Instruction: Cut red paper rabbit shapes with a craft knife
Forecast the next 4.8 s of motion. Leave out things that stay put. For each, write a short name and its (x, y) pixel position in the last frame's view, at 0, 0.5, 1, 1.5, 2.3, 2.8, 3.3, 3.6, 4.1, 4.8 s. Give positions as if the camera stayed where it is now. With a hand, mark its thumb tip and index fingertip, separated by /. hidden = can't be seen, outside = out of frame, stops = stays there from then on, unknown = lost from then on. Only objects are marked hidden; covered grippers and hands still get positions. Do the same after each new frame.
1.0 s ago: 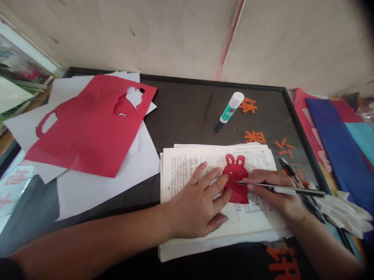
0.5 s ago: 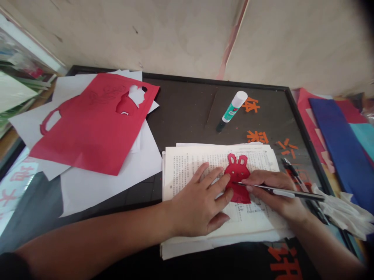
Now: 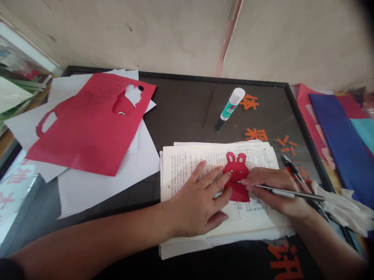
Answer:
red paper rabbit cutout: (237, 177) (237, 177) (237, 177) (238, 177) (238, 177) (238, 172) (232, 167) (225, 164) (223, 163) (226, 183)
silver craft knife: (280, 191) (282, 191) (284, 191) (292, 182) (286, 183) (292, 168) (285, 158) (284, 161) (266, 169) (258, 162)
open printed book: (223, 192) (223, 192) (223, 192) (223, 192) (223, 192) (228, 184) (228, 183) (230, 181) (225, 184) (225, 172)
left hand: (228, 216)/(231, 191) (228, 216)/(231, 191) (228, 217)/(231, 190) (228, 217)/(231, 190) (228, 216)/(231, 189) (222, 210)/(229, 182) (220, 207)/(224, 176) (219, 205)/(219, 173) (226, 237)/(220, 173) (228, 185)/(219, 163)
right hand: (250, 188)/(242, 185) (251, 189)/(243, 188) (253, 190)/(245, 189) (258, 181)/(256, 178) (252, 182)/(247, 178) (270, 151)/(265, 144) (264, 141)/(260, 135) (262, 144)/(258, 136) (248, 154)/(239, 145) (243, 147)/(234, 140)

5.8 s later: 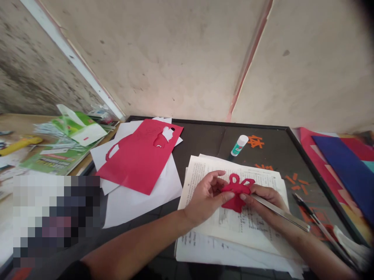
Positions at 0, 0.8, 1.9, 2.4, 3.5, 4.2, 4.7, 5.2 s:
red paper rabbit cutout: (237, 193) (239, 190) (236, 182) (237, 185) (233, 181) stops
silver craft knife: (277, 211) (279, 209) (259, 218) (261, 219) (262, 213) (283, 210) (276, 212) (277, 212)
left hand: (234, 195)/(226, 177) (236, 195)/(232, 196) (234, 196)/(234, 195) (233, 197)/(235, 199) (229, 184)/(226, 196) (231, 184)/(228, 194) (234, 190)/(234, 188) (232, 192)/(233, 188)
right hand: (241, 199)/(243, 203) (242, 192)/(242, 200) (241, 193)/(239, 191) (240, 194)/(239, 194) (243, 191)/(240, 189) (249, 189)/(247, 190) (243, 191)/(246, 199) (241, 192)/(241, 198)

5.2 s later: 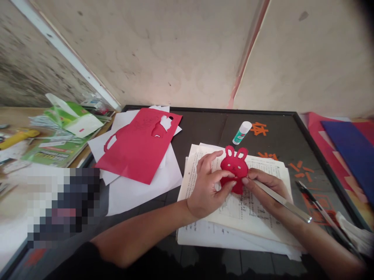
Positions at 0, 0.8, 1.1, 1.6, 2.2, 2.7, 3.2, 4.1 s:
red paper rabbit cutout: (234, 170) (231, 173) (231, 175) (237, 171) (238, 172) (252, 171) (235, 180) (233, 179)
silver craft knife: (280, 200) (272, 207) (272, 208) (277, 199) (283, 188) (285, 186) (282, 189) (281, 175)
left hand: (233, 181)/(234, 177) (230, 182)/(231, 185) (232, 185)/(232, 187) (232, 190)/(234, 191) outside (245, 211)/(242, 191) (259, 262)/(258, 250) (248, 222)/(235, 186)
right hand: (243, 180)/(242, 186) (241, 184)/(239, 184) (241, 185)/(240, 186) (245, 177)/(246, 183) (247, 173)/(249, 182) (257, 164)/(252, 167) (251, 170)/(250, 176) (252, 176)/(250, 170)

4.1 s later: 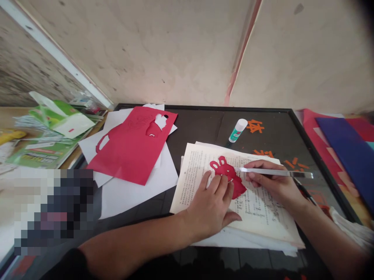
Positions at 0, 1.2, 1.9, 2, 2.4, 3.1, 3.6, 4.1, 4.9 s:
red paper rabbit cutout: (230, 177) (232, 178) (232, 178) (231, 177) (230, 178) (237, 178) stops
silver craft knife: (276, 173) (271, 173) (273, 179) (274, 179) (274, 182) (277, 173) (270, 176) stops
left hand: (244, 220)/(232, 184) (242, 218)/(236, 184) (242, 217)/(235, 184) (242, 216)/(236, 184) (239, 215)/(238, 189) (229, 221)/(237, 193) stops
right hand: (248, 174)/(246, 168) (242, 175)/(245, 177) (243, 175)/(247, 181) (243, 175)/(247, 181) (243, 176)/(247, 182) (247, 176)/(247, 174) (243, 179)/(242, 179) (244, 180)/(242, 179) (245, 181)/(245, 181)

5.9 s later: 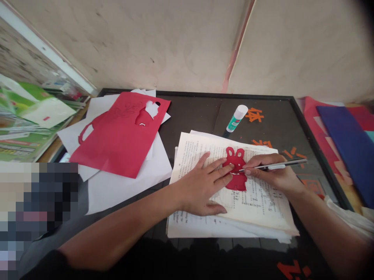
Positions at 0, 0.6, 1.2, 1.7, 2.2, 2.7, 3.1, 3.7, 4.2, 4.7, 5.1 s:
silver craft knife: (273, 166) (274, 167) (274, 168) (275, 169) (275, 168) (278, 167) (285, 165) (265, 176) (285, 166) stops
left hand: (227, 212)/(233, 176) (226, 212)/(235, 178) (226, 212)/(236, 177) (226, 211)/(236, 178) (226, 211)/(235, 177) (226, 211)/(236, 179) (226, 211)/(234, 187) (225, 212)/(235, 188) (241, 204)/(236, 179) (238, 198)/(233, 171) (235, 197)/(233, 178)
right hand: (244, 171)/(245, 170) (246, 172)/(245, 172) (247, 173)/(246, 173) (248, 174)/(246, 173) (249, 174)/(247, 173) (253, 172)/(252, 170) (255, 163)/(250, 156) (243, 170)/(245, 162) (257, 157)/(253, 157) (254, 166)/(252, 160) (253, 172)/(249, 169)

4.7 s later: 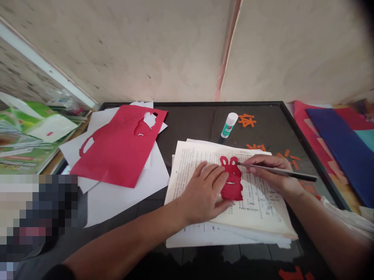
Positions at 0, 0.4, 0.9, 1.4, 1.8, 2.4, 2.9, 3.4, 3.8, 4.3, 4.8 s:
silver craft knife: (277, 171) (277, 171) (271, 163) (267, 161) (263, 164) (264, 166) (265, 165) (272, 161) (267, 165) stops
left hand: (235, 203)/(229, 176) (232, 202)/(229, 184) (227, 201)/(230, 189) (227, 201)/(231, 187) stops
right hand: (248, 170)/(246, 165) (248, 176)/(244, 173) (247, 173)/(247, 172) (241, 171)/(243, 171) (238, 174)/(240, 174) (240, 175)/(240, 175) (242, 174)/(243, 175) (247, 168)/(248, 169) (241, 174)/(243, 175) stops

